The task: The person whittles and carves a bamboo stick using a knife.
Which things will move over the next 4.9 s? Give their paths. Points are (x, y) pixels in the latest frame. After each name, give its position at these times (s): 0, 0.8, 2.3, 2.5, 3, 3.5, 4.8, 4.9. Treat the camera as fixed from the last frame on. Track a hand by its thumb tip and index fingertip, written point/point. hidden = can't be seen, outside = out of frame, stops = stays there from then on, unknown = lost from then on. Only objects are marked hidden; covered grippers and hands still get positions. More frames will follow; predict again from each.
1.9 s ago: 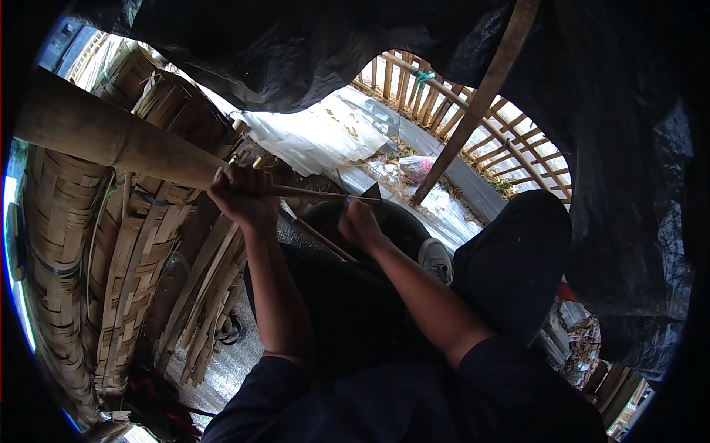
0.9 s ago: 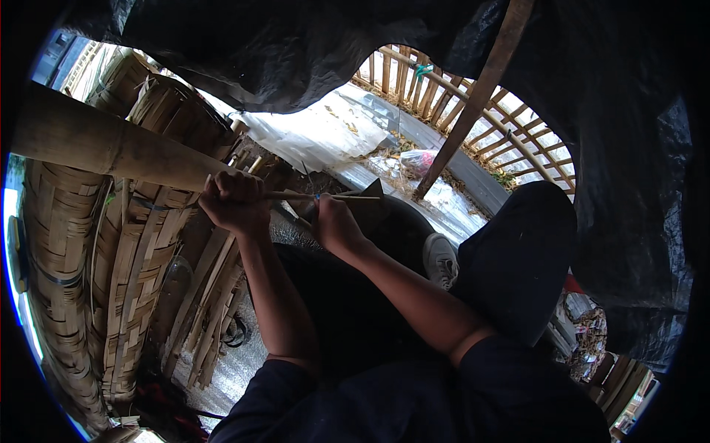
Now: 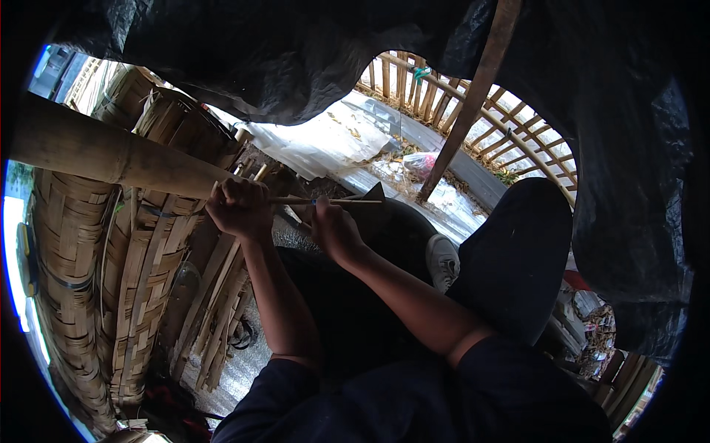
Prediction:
thin bamboo stick: (297, 200) (299, 201) (294, 197) (296, 198) (296, 198) (293, 194) (277, 209) (280, 205)
knife with blue handle: (312, 204) (323, 206) (592, 210) (601, 272) (609, 279) (352, 170) (315, 213) (315, 211)
left hand: (212, 188)/(231, 204) (210, 188)/(230, 203) (215, 183)/(234, 195) (214, 182)/(234, 195) (214, 183)/(234, 195) (224, 172)/(244, 187) (220, 196)/(252, 210) (219, 195)/(251, 207)
right hand: (318, 215)/(322, 212) (325, 215)/(329, 208) (626, 248)/(575, 274) (651, 344)/(581, 349) (654, 258)/(586, 319) (357, 165)/(350, 180) (328, 244)/(329, 226) (326, 243)/(328, 225)

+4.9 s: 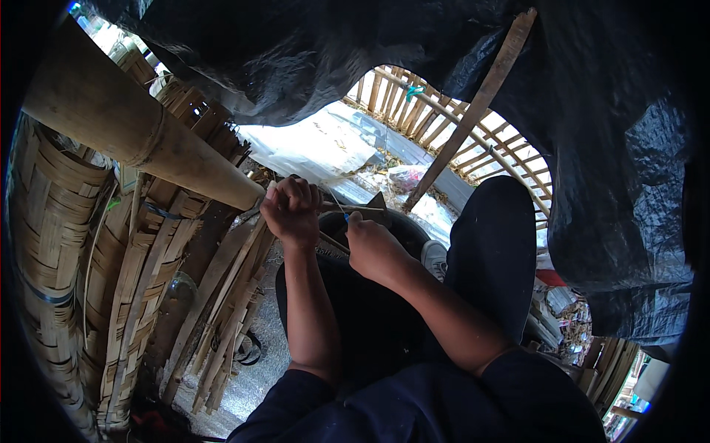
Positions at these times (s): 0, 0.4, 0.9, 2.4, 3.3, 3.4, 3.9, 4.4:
thin bamboo stick: (328, 207) (328, 210) (338, 208) (339, 217) (355, 214) (351, 210) (345, 214) (340, 211)
knife with blue handle: (346, 216) (351, 218) (397, 202) (335, 227) (343, 225) (354, 215) (349, 221) (360, 218)
left hand: (262, 194)/(291, 209) (265, 189)/(294, 209) (262, 192)/(295, 210) (249, 217)/(283, 231) (273, 210)/(301, 226) (266, 204)/(297, 221) (261, 211)/(296, 228) (249, 207)/(283, 222)
right hand: (358, 247)/(358, 230) (362, 237)/(364, 228) (400, 208)/(404, 207) (352, 239)/(350, 231) (359, 241)/(360, 230) (367, 234)/(369, 225) (356, 234)/(359, 226) (367, 226)/(370, 226)

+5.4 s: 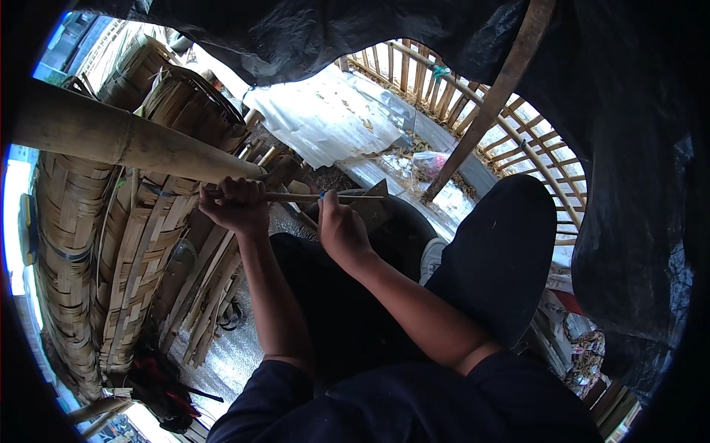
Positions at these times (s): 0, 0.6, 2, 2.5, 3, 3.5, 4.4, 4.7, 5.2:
thin bamboo stick: (295, 197) (290, 198) (291, 197) (290, 195) (293, 192) (291, 181) (296, 192) (303, 195) (285, 199)
knife with blue handle: (321, 196) (321, 201) (341, 200) (348, 203) (354, 199) (361, 196) (353, 171) (327, 197) (321, 201)
left hand: (199, 189)/(229, 201) (200, 189)/(230, 202) (203, 184)/(233, 198) (202, 184)/(232, 195) (203, 180)/(233, 191) (206, 174)/(242, 173) (208, 191)/(256, 190) (208, 187)/(258, 200) (195, 197)/(234, 206)
right hand: (323, 206)/(329, 209) (326, 209)/(330, 210) (343, 209)/(349, 209) (349, 207)/(355, 207) (368, 213)/(372, 212) (361, 202)/(364, 206) (357, 172)/(358, 182) (333, 210)/(335, 209) (319, 207)/(322, 211)

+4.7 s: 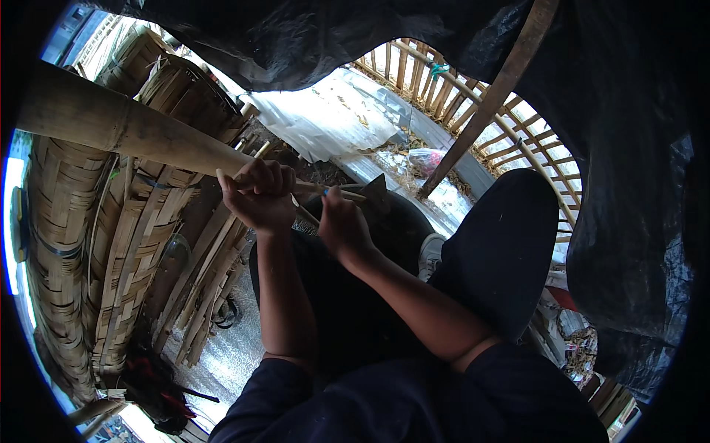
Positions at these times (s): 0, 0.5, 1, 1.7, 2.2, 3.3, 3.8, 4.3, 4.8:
thin bamboo stick: (304, 187) (285, 192) (279, 188) (277, 188) (276, 193) (270, 192) (273, 187) (273, 192) (308, 197)
knife with blue handle: (325, 192) (318, 196) (326, 193) (332, 194) (310, 196) hidden hidden (359, 150) (350, 152)
left hand: (206, 180)/(258, 193) (191, 191)/(232, 200) (182, 187)/(223, 188) (183, 188)/(224, 194) (186, 191)/(219, 201) (182, 192)/(214, 201) (190, 182)/(221, 193) (198, 185)/(226, 181) (331, 172)/(318, 172)
right hand: (331, 205)/(333, 203) (317, 202)/(319, 206) (322, 200)/(327, 206) (330, 199)/(335, 205) (313, 202)/(317, 210) (339, 216)/(341, 218) (371, 222)/(374, 228) (360, 153)/(367, 162) (350, 155)/(332, 163)

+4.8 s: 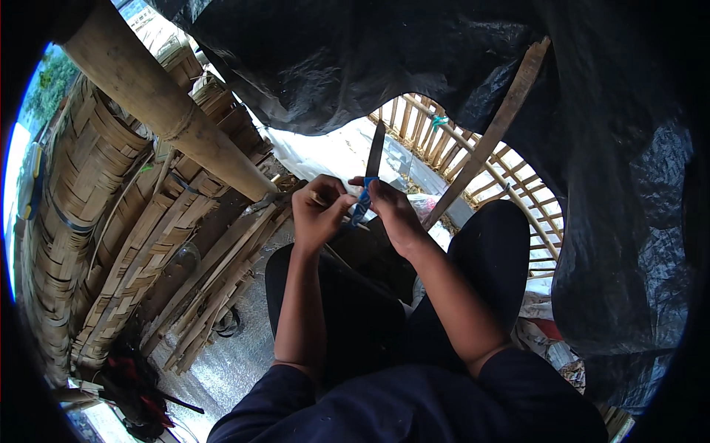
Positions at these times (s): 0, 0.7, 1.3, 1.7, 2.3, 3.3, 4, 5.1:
thin bamboo stick: (335, 212) (333, 216) (323, 211) (315, 205) (316, 204) (308, 184) (319, 212) (340, 226)
knife with blue handle: (369, 181) (336, 161) (315, 155) (303, 149) (302, 147) (331, 147) (298, 153) (342, 173)
left hand: (356, 193)/(344, 193) (338, 186)/(336, 191) (312, 178)/(314, 181) (302, 171)/(305, 176) (303, 169)/(307, 172) (329, 167)/(331, 172) (306, 170)/(310, 175) (347, 196)/(346, 199)
right hand: (371, 182)/(353, 189) (372, 201)/(362, 204) (342, 237)/(353, 235) (350, 208)/(337, 217) (309, 265)/(313, 316) (292, 301)/(284, 252) (301, 356)/(273, 320) (367, 190)/(359, 184)

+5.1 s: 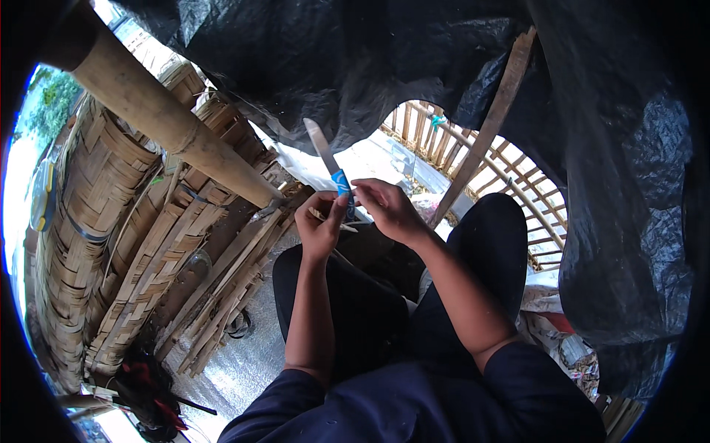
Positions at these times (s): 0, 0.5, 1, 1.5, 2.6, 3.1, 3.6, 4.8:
thin bamboo stick: (339, 226) (340, 229) (357, 231) (341, 227) (334, 185) (361, 223) (316, 226) (323, 216)
knife with blue handle: (338, 176) (376, 166) (391, 169) (379, 180) (359, 217) (335, 223) (336, 233) (320, 220)
left hand: (344, 197)/(344, 200) (361, 207)/(359, 201) (317, 215)/(349, 203) (281, 214)/(320, 201) (320, 191)/(341, 193) (269, 222)/(306, 226) (252, 221)/(276, 233) (239, 214)/(274, 224)
right hand: (362, 190)/(356, 185) (374, 172)/(357, 180) (388, 170)/(377, 182) (377, 184)/(368, 196) (355, 220)/(354, 230) (332, 243)/(344, 235) (344, 250)/(347, 243) (324, 228)/(328, 228)

